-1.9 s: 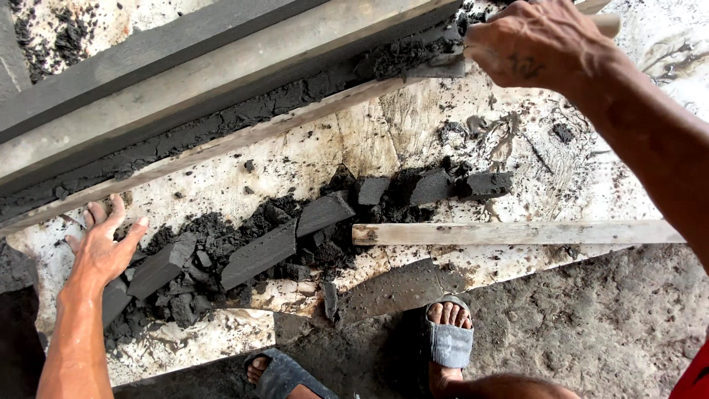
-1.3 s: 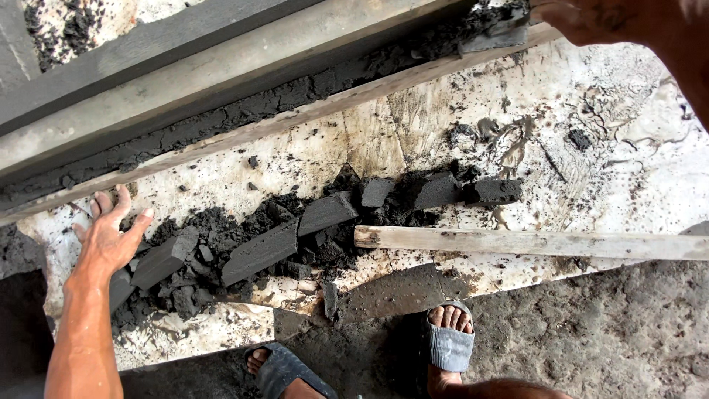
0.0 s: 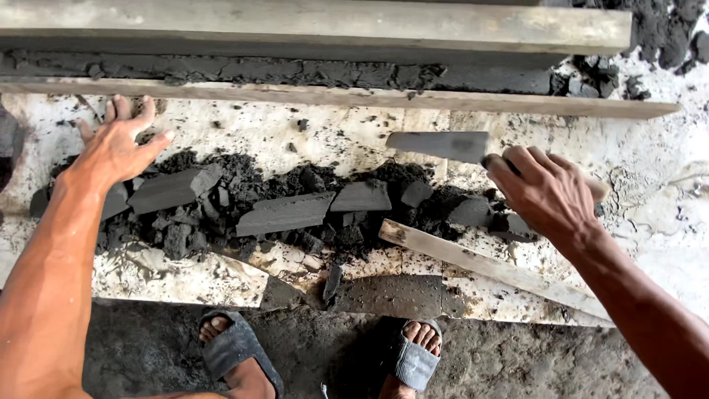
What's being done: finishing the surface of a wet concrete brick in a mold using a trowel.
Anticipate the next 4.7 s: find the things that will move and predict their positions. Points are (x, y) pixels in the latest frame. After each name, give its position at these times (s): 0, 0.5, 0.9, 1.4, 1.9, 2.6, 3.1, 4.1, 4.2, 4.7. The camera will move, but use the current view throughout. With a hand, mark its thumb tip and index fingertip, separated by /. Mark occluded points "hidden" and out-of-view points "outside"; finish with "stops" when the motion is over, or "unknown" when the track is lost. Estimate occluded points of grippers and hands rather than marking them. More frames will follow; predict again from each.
metal trowel with wooden handle: (474, 149) (474, 62) (462, 60) (424, 72) (385, 56) (312, 50) (269, 73) (174, 41) (164, 40) (125, 62)
right hand: (505, 168)/(502, 163) (482, 97)/(500, 99) (471, 89)/(488, 90) (426, 109)/(438, 99) (391, 88)/(408, 83) (318, 84)/(339, 79) (279, 108)/(295, 107) (186, 81)/(209, 71) (176, 79)/(200, 69) (132, 98)/(167, 96)

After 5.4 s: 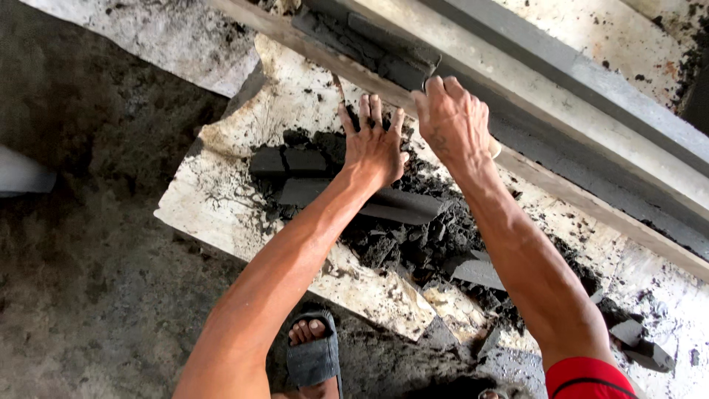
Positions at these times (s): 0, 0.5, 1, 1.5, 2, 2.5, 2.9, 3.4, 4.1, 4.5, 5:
metal trowel with wooden handle: (423, 64) (402, 61) (364, 33) (360, 46) (369, 74) (347, 54) (384, 75) (437, 103) (501, 146) (552, 172) (596, 197)
left hand: (399, 146)/(398, 105) (398, 148)/(399, 104) (405, 156)/(404, 114) (407, 149)/(402, 104) (402, 160)/(400, 116) (409, 159)/(403, 108) (404, 159)/(399, 116) (404, 156)/(402, 106) (411, 156)/(403, 111) (425, 161)/(416, 115) (430, 161)/(419, 115)
right hand: (414, 92)/(431, 92) (396, 92)/(409, 92) (356, 61)/(376, 59) (356, 77)/(372, 70) (387, 77)/(395, 92) (363, 59)/(370, 59) (402, 87)/(408, 79) (453, 109)/(458, 110) (519, 161)/(520, 146) (571, 181)/(569, 188) (611, 213)/(611, 214)

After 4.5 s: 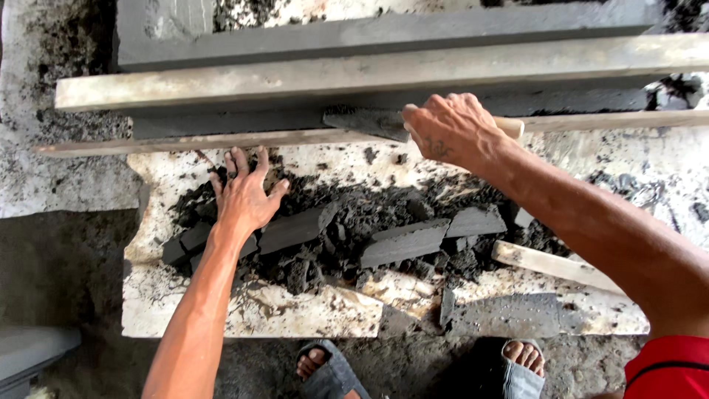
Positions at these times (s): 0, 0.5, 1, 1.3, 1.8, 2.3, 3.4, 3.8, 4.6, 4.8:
metal trowel with wooden handle: (397, 124) (457, 120) (522, 120) (562, 115) (616, 110) (676, 107) (486, 106) (462, 99) (380, 104) (370, 105)
left hand: (285, 179)/(260, 145) (289, 177)/(265, 142) (302, 166)/(269, 150) (316, 138)/(277, 144) (334, 131)/(294, 140) (332, 136)/(286, 145) (333, 174)/(298, 155) (329, 173)/(289, 145) (325, 176)/(281, 147) (322, 179)/(282, 149)
right hand: (414, 124)/(426, 127) (475, 127)/(484, 125) (541, 121)/(547, 113) (585, 116)/(598, 118) (642, 111)/(645, 113) outside/(705, 110) (500, 131)/(515, 126) (466, 122)/(484, 118) (384, 137)/(399, 129) (373, 132)/(389, 125)

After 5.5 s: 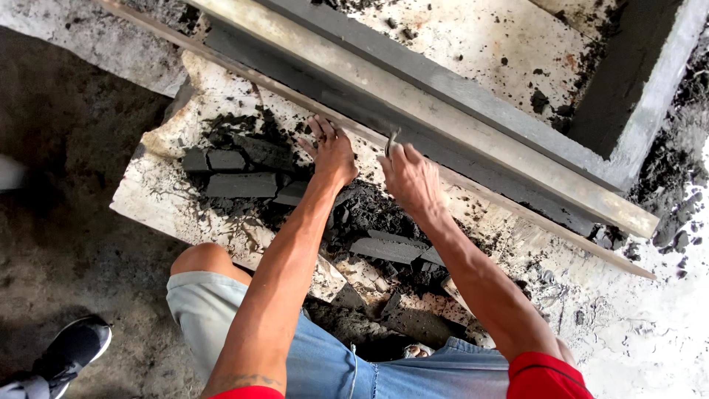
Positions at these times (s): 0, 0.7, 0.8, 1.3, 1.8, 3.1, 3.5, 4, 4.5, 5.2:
metal trowel with wooden handle: (388, 135) (373, 114) (368, 112) (364, 111) (342, 98) (313, 84) (299, 78) (287, 72) (278, 67) (274, 69)
left hand: (350, 167)/(331, 128) (344, 163)/(332, 126) (345, 163)/(333, 127) (342, 165)/(332, 127) (343, 170)/(333, 125) (348, 166)/(335, 120) (357, 161)/(343, 127) (354, 154)/(341, 128) stops
right hand: (380, 158)/(392, 162) (365, 138)/(378, 136) (362, 137)/(375, 135) (361, 137)/(371, 134) (338, 125)/(350, 124) (307, 107)/(323, 110) (291, 100)/(308, 105) (282, 92)/(297, 97) (271, 90)/(287, 89) (269, 87)/(281, 82)

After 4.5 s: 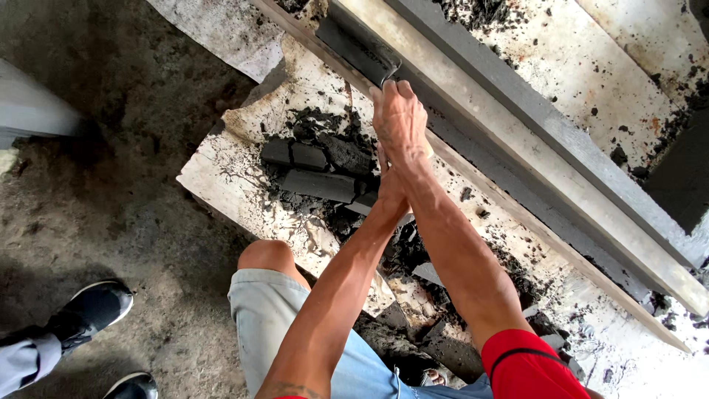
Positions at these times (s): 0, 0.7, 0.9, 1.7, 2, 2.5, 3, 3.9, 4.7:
metal trowel with wooden handle: (384, 70) (379, 70) (374, 62) (419, 100) (433, 109) (446, 119) (457, 127) (480, 152) (501, 161)
left hand: (423, 164)/(417, 134) (424, 169)/(417, 134) (423, 171)/(418, 136) (422, 185)/(422, 138) (423, 185)/(422, 135) (425, 186)/(420, 135) (429, 187)/(419, 135) stops
right hand: (371, 91)/(385, 93) (370, 88)/(381, 85) (364, 80)/(376, 82) (405, 130)/(419, 128) (419, 136)/(431, 135) (433, 142)/(445, 143) (444, 151)/(454, 150) (467, 169)/(477, 169) (487, 181)/(497, 178)

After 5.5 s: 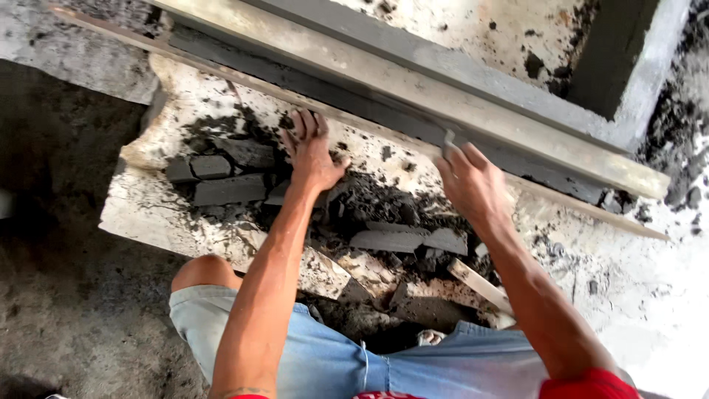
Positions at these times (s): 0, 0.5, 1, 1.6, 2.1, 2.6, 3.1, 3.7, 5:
metal trowel with wooden handle: (441, 136) (262, 90) (231, 64) (318, 91) (388, 122) (445, 145) (504, 172) (596, 217) (454, 177)
left hand: (350, 158)/(320, 114) (339, 153)/(327, 116) (343, 148)/(332, 126) (352, 160)/(326, 112) (353, 160)/(320, 111) (359, 162)/(328, 117) (356, 163)/(324, 114) (353, 166)/(324, 120) (372, 243)/(375, 212)
right hand: (429, 161)/(443, 159) (275, 106)/(288, 102) (242, 65)/(250, 59) (336, 98)/(340, 101) (407, 126)/(408, 132) (460, 153)/(465, 158) (516, 177)/(518, 176) (595, 242)/(607, 241) (458, 210)/(462, 223)

